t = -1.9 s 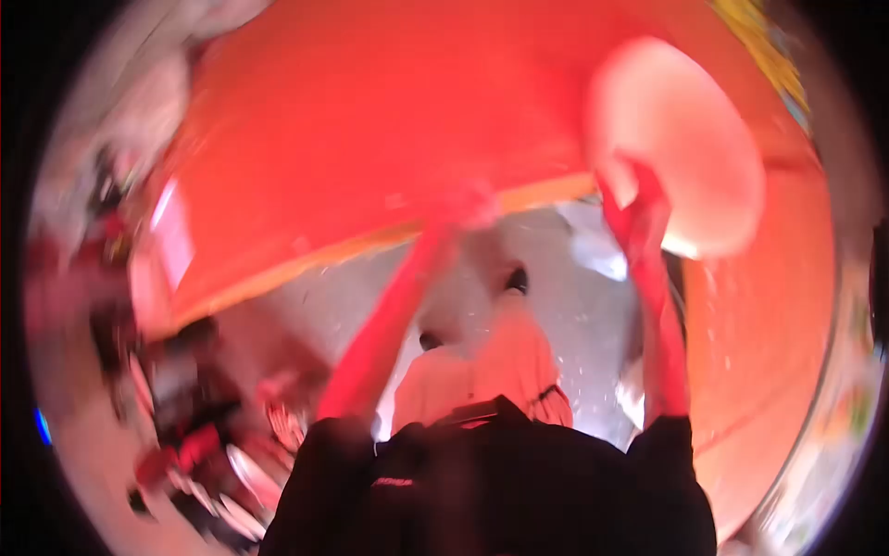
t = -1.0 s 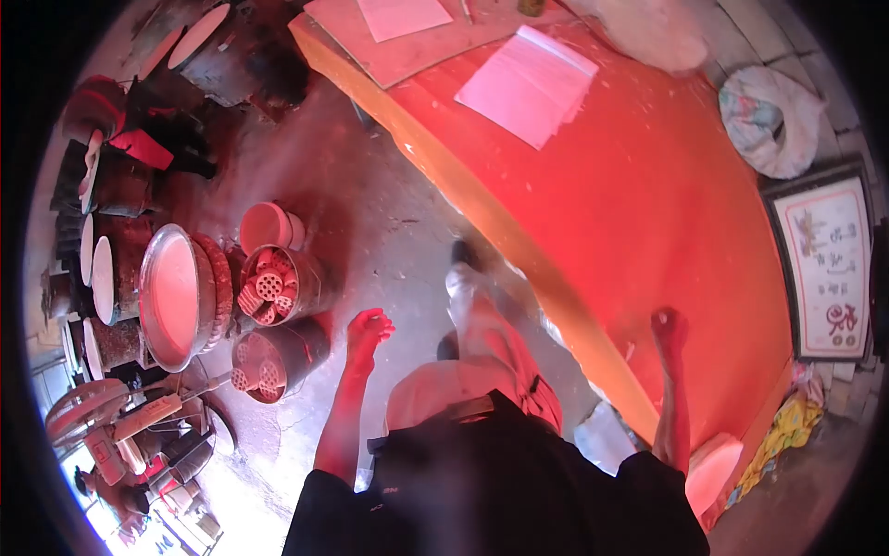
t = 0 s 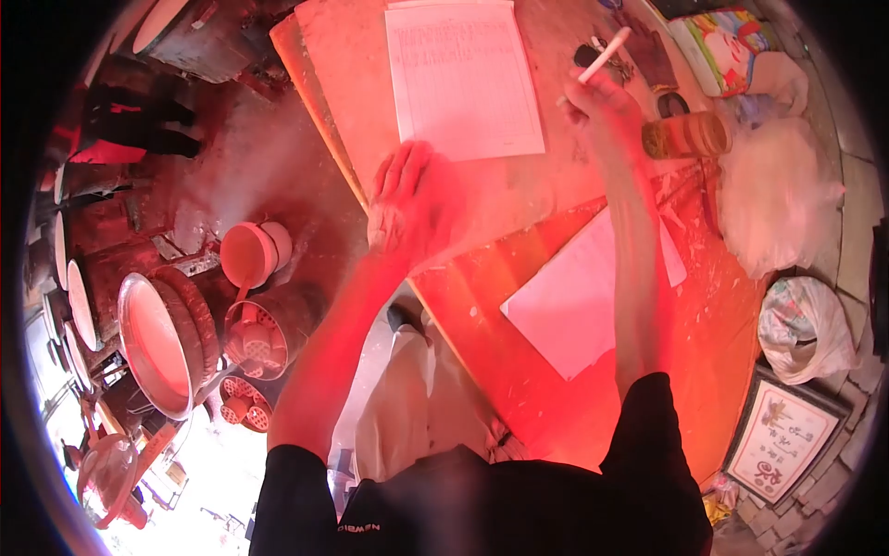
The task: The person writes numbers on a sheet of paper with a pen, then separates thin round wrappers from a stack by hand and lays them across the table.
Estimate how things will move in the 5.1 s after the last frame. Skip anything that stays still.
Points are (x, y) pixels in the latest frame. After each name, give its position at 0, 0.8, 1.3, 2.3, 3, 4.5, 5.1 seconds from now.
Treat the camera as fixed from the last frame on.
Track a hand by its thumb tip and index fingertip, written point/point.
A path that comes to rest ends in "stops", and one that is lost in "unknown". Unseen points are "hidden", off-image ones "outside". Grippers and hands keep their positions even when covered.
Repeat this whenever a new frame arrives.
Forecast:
white pen: (599, 61) (533, 58) (531, 55) (533, 56) (571, 105) hidden hidden
right hand: (571, 84)/(570, 77) (483, 52)/(487, 53) (483, 55)/(489, 57) (486, 54)/(489, 55) (562, 124)/(585, 129) outside/(590, 552) outside

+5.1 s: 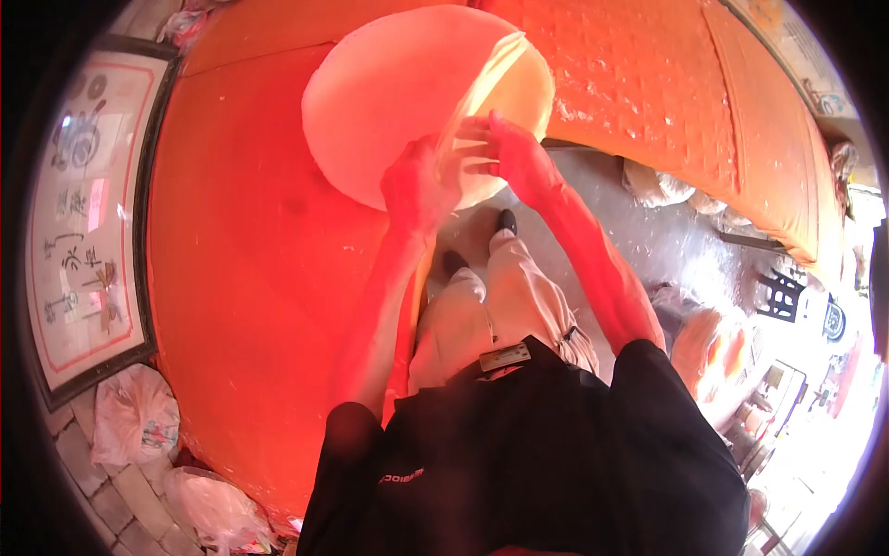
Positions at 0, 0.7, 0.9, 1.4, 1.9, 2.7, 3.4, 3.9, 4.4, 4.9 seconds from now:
thin round wrapper: (410, 104) (229, 184) (280, 117) stops
thin round wrapper: hidden (448, 98) (450, 93) (448, 99) (241, 160) (231, 253) stops
thin round wrapper: hidden hidden hidden hidden (454, 101) (428, 93) (261, 333) (272, 337) stops
left hand: (459, 158)/(438, 128) (216, 243)/(210, 237) (487, 139)/(467, 118) (496, 126)/(496, 133) (244, 243)/(242, 232) (474, 101)/(474, 115) (290, 292)/(280, 287) (487, 119)/(478, 110) (504, 105)/(495, 110) (424, 85)/(433, 93)
right hand: (494, 112)/(463, 120) (550, 125)/(541, 129) (527, 112)/(523, 114) (534, 128)/(538, 127) (544, 122)/(538, 123) (538, 122)/(537, 123) (521, 109)/(518, 113) (533, 118)/(529, 120) (518, 111)/(513, 119) (541, 124)/(536, 140)

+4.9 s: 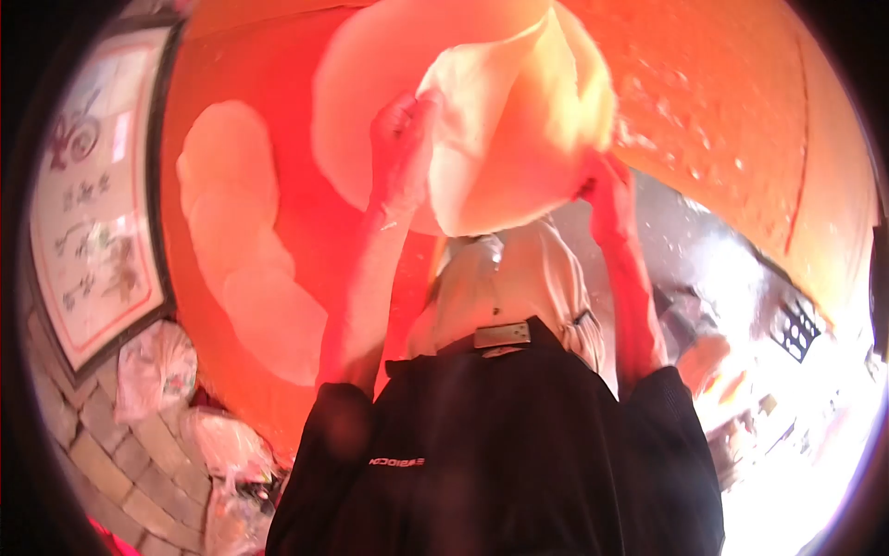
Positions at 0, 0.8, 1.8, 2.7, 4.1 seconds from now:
thin round wrapper: (438, 97) (295, 243) (229, 173) stops
thin round wrapper: hidden (452, 110) (212, 89) (271, 97) (271, 97)
thin round wrapper: hidden hidden (458, 106) (462, 104) (259, 91)
left hand: (437, 96)/(452, 105) (271, 315)/(272, 302) (162, 208)/(160, 206) (533, 168)/(538, 152) (189, 333)/(191, 324)
right hand: (594, 152)/(582, 171) (597, 147)/(581, 156) (599, 146)/(585, 159) (579, 141)/(562, 138) (566, 159)/(578, 140)

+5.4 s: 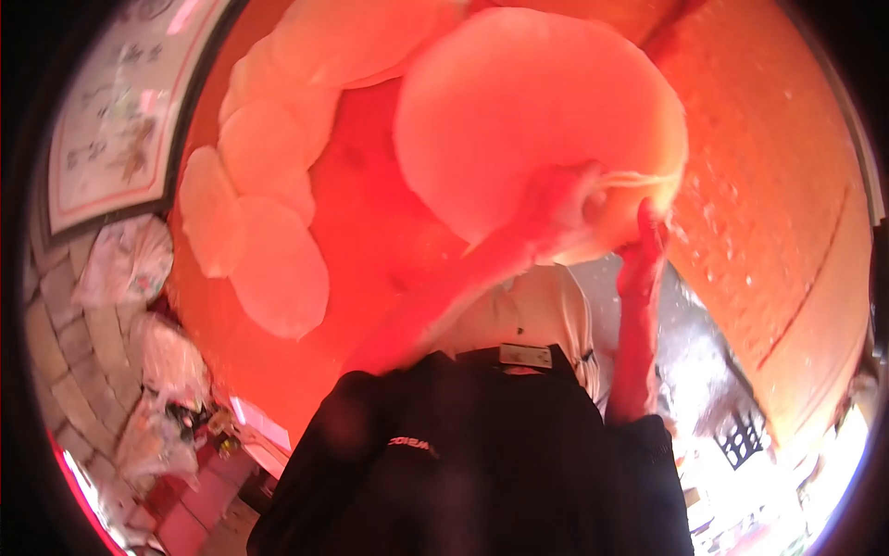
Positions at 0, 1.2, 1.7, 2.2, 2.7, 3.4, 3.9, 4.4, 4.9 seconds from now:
thin round wrapper: (539, 132) outside outside (365, 8) outside (365, 16) stops
thin round wrapper: hidden (536, 134) (536, 134) (536, 134) (536, 134) (536, 134) (533, 129) (511, 123) (281, 269)
left hand: (587, 185)/(587, 168) outside outside (459, 9)/outside (462, 10)/outside outside (594, 187)/(587, 191) (554, 156)/(548, 156) (285, 356)/(285, 349)
right hand: (647, 202)/(635, 189) (623, 207)/(626, 198) (620, 208)/(623, 201) (619, 209)/(619, 204) (626, 209)/(621, 205) (646, 201)/(625, 195) (646, 193)/(624, 189) (627, 204)/(634, 190) (628, 201)/(628, 197)

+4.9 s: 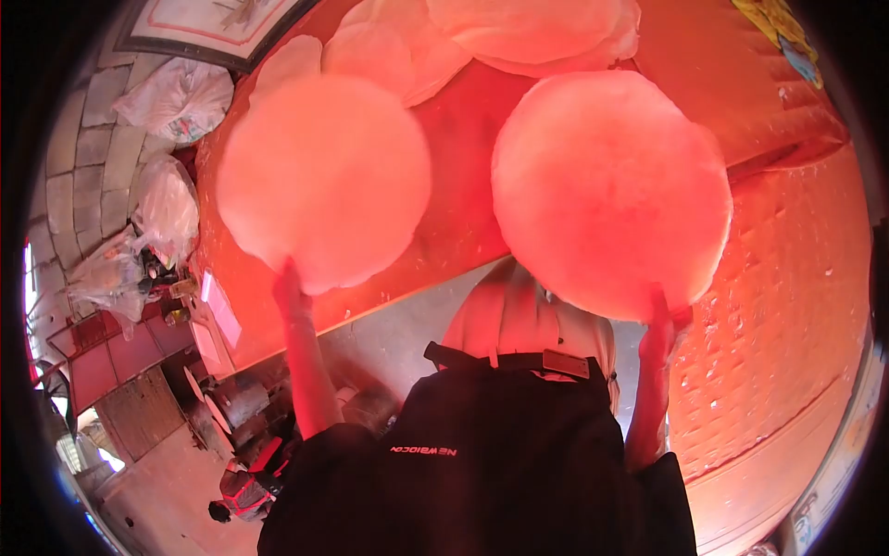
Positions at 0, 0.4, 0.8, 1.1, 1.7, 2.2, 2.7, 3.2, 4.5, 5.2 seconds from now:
thin round wrapper: (324, 182) (331, 235) stops
thin round wrapper: (610, 195) (614, 188) (625, 193) (626, 193) (628, 190) (618, 175) outside (377, 3) stops
thin round wrapper: hidden hidden hidden hidden hidden hidden (612, 183) (614, 158) outside outside
thin round wrapper: hidden hidden hidden hidden hidden hidden hidden hidden (620, 184) (609, 150)
left hand: (287, 261)/(290, 255) (530, 244)/(532, 220) (661, 285)/(654, 247) (654, 269)/(654, 254) (640, 249)/(639, 259) (637, 253)/(655, 224) outside (636, 196)/(639, 193) outside (632, 172)/(648, 158)
right hand: (657, 287)/(658, 284) (671, 262)/(656, 265) (668, 268)/(663, 261) (666, 266)/(668, 259) (672, 273)/(682, 262) (657, 265)/(679, 258) (658, 277)/(684, 265) (621, 226)/(649, 208) (656, 287)/(684, 273) (616, 255)/(648, 229)

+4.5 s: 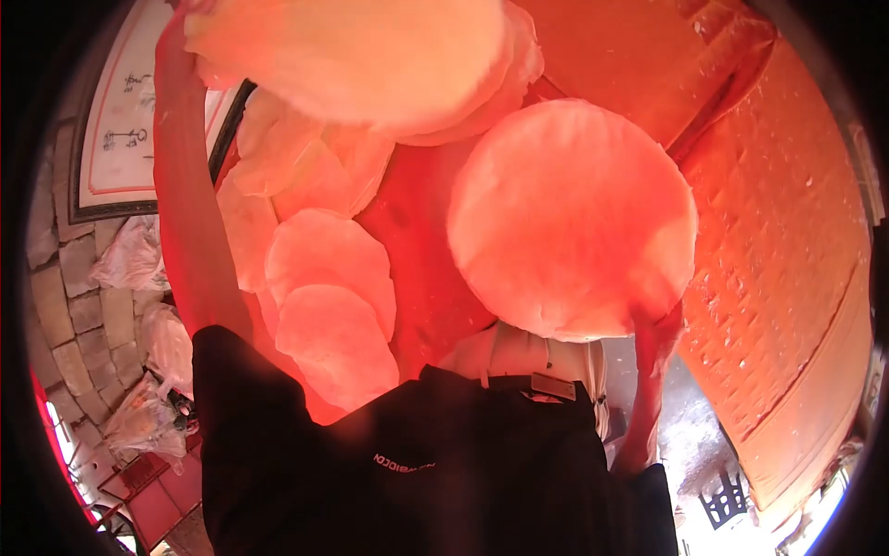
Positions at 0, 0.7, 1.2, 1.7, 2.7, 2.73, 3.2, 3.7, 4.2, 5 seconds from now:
thin round wrapper: (572, 218) (549, 198) (309, 155) (346, 210) stops
thin round wrapper: hidden hidden (570, 223) (570, 223) (573, 227) (573, 227) (570, 225) (558, 220) (344, 292) (353, 322)
left hand: (197, 24)/(209, 10) (573, 221)/(586, 195) (253, 252)/(253, 244) (636, 315)/(632, 278) (638, 308)/(631, 277) (637, 307)/(630, 277) (648, 292)/(641, 270) (632, 270)/(624, 247) (327, 396)/(318, 388) (610, 281)/(606, 258)
right hand: (639, 304)/(664, 276) (586, 300)/(609, 264) (669, 299)/(683, 273) (681, 281)/(672, 265) (670, 284)/(661, 267) (669, 284)/(659, 266) (655, 279)/(654, 260) (653, 275)/(666, 262) (657, 276)/(665, 264) (678, 268)/(667, 265)

